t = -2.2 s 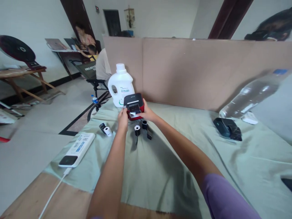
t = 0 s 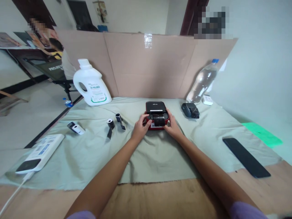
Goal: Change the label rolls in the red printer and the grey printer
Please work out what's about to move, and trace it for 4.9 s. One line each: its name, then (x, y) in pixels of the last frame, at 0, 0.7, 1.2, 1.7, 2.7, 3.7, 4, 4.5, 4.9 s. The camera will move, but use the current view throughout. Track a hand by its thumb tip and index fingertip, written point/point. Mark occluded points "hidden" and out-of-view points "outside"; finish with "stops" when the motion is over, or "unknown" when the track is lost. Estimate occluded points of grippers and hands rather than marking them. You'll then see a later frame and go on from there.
label roll with long black strip: (158, 121) (158, 121) (156, 115) (109, 109) (93, 129) stops
black label roll with white end: (111, 125) (111, 125) (111, 125) (111, 125) (114, 126) (157, 111) hidden hidden hidden
left hand: (151, 120)/(149, 115) (150, 120)/(150, 114) (150, 120)/(150, 114) (148, 119)/(150, 115) (148, 119)/(150, 114) (157, 113)/(159, 116) (156, 110)/(156, 114) (158, 111)/(157, 113) (148, 110)/(151, 102)
right hand: (161, 123)/(165, 108) (163, 103)/(159, 101) (156, 114)/(154, 114) (105, 101)/(106, 103) (113, 124)/(111, 122) (157, 111)/(153, 108) (159, 102)/(159, 101) (165, 108)/(163, 103) (166, 109)/(162, 104)

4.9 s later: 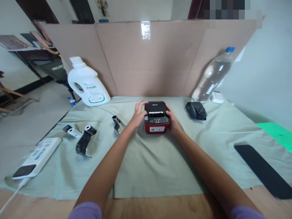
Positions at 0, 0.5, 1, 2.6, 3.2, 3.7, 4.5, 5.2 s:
red label printer: (157, 118) (157, 118) (157, 118) (102, 107) (101, 105) (99, 108) stops
grey label printer: (196, 111) (196, 111) (196, 111) (196, 111) (196, 111) (196, 110) (160, 130) (162, 133)
left hand: (146, 112)/(149, 103) (147, 114)/(144, 102) (147, 112)/(146, 103) (91, 102)/(91, 103) (100, 102)/(101, 97) (169, 143)/(169, 132) (151, 135)/(155, 125) (148, 139)/(154, 128)
right hand: (166, 111)/(163, 104) (166, 112)/(165, 104) (168, 111)/(164, 105) (97, 114)/(101, 98) (136, 114)/(139, 105) (194, 113)/(206, 107) (153, 136)/(167, 120) (167, 128)/(174, 120)

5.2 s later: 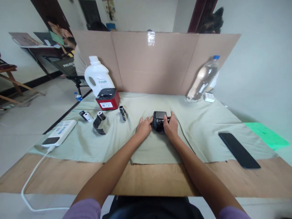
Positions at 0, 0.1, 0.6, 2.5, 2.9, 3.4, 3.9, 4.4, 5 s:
label roll with short black strip: hidden hidden (161, 123) (108, 112) (109, 118) (108, 116) stops
left hand: (148, 125)/(154, 117) (149, 125)/(154, 117) (152, 121)/(154, 117) (153, 121)/(154, 116) (154, 120)/(156, 116) (154, 121)/(155, 117) (145, 137)/(147, 134) (101, 119)/(100, 119) (99, 117)/(100, 116)
right hand: (164, 115)/(170, 111) (165, 115)/(170, 111) (171, 114)/(168, 111) (106, 105)/(110, 108) (105, 114)/(110, 114) (107, 115)/(110, 112) (110, 115)/(105, 111) stops

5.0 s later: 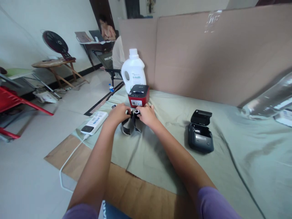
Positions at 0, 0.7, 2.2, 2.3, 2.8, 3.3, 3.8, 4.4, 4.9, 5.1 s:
thin black label roll: (153, 121) (153, 121) (158, 107) (165, 108) (200, 125) (198, 127) (198, 127) (196, 127) hidden hidden
left hand: (129, 115)/(130, 114) (137, 110)/(137, 103) (172, 140)/(173, 141) (170, 138)/(172, 140) (193, 138)/(198, 126) (198, 139)/(204, 136) (198, 139)/(203, 137) (198, 139)/(203, 136) (196, 137)/(202, 136) (197, 136)/(203, 135)
right hand: (139, 114)/(136, 111) (141, 106)/(137, 103) (158, 106)/(157, 103) (166, 106)/(166, 102) (205, 127)/(203, 124) (205, 125)/(201, 122) (203, 124)/(199, 120) (203, 126)/(200, 123) (208, 129)/(201, 127) (206, 129)/(201, 123)

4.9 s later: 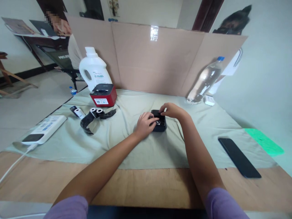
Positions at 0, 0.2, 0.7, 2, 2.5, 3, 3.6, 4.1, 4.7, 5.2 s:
red label printer: (104, 96) (104, 96) (104, 96) (104, 96) (104, 96) (104, 96) (104, 95) (120, 91) (150, 113) (150, 114)
grey label printer: (159, 121) (158, 122) (158, 121) (158, 122) (178, 106) (185, 104) stops
left hand: (155, 121)/(159, 119) (155, 120)/(159, 118) (149, 119)/(156, 116) (147, 121)/(155, 114) (147, 121)/(153, 112) (148, 121)/(153, 113) (95, 93)/(94, 93) (113, 91)/(115, 90) (143, 118)/(139, 108) (144, 120)/(140, 111)
right hand: (163, 114)/(159, 113) (162, 114)/(159, 110) (160, 117)/(161, 113) (158, 124)/(162, 117) (174, 110)/(180, 106) (181, 106)/(190, 103) (118, 101)/(125, 92) (117, 99)/(130, 85) (147, 126)/(161, 106) (148, 128)/(163, 108)

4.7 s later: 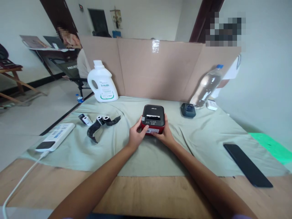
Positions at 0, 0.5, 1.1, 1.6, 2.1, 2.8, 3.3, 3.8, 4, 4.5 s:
label roll with long black strip: (99, 121) (99, 121) (99, 121) (99, 121) (99, 121) (99, 121) (99, 121) (92, 122) (90, 121) (146, 114)
black label roll with white end: hidden hidden hidden hidden hidden (149, 110) (105, 130) stops
left hand: (148, 125)/(143, 115) (148, 127)/(144, 117) (150, 129)/(145, 122) (150, 129)/(145, 120) (150, 129)/(146, 120) (150, 129)/(146, 120) (151, 130)/(147, 119) (150, 130)/(146, 120) (150, 129)/(147, 119) (147, 128)/(145, 119)
right hand: (151, 133)/(164, 113) (152, 135)/(166, 114) (152, 134)/(162, 116) (165, 113)/(166, 104) (157, 115)/(153, 115) (151, 113)/(146, 109) (109, 131)/(105, 129) (100, 120)/(96, 118) (101, 117)/(94, 116) (155, 113)/(153, 109)

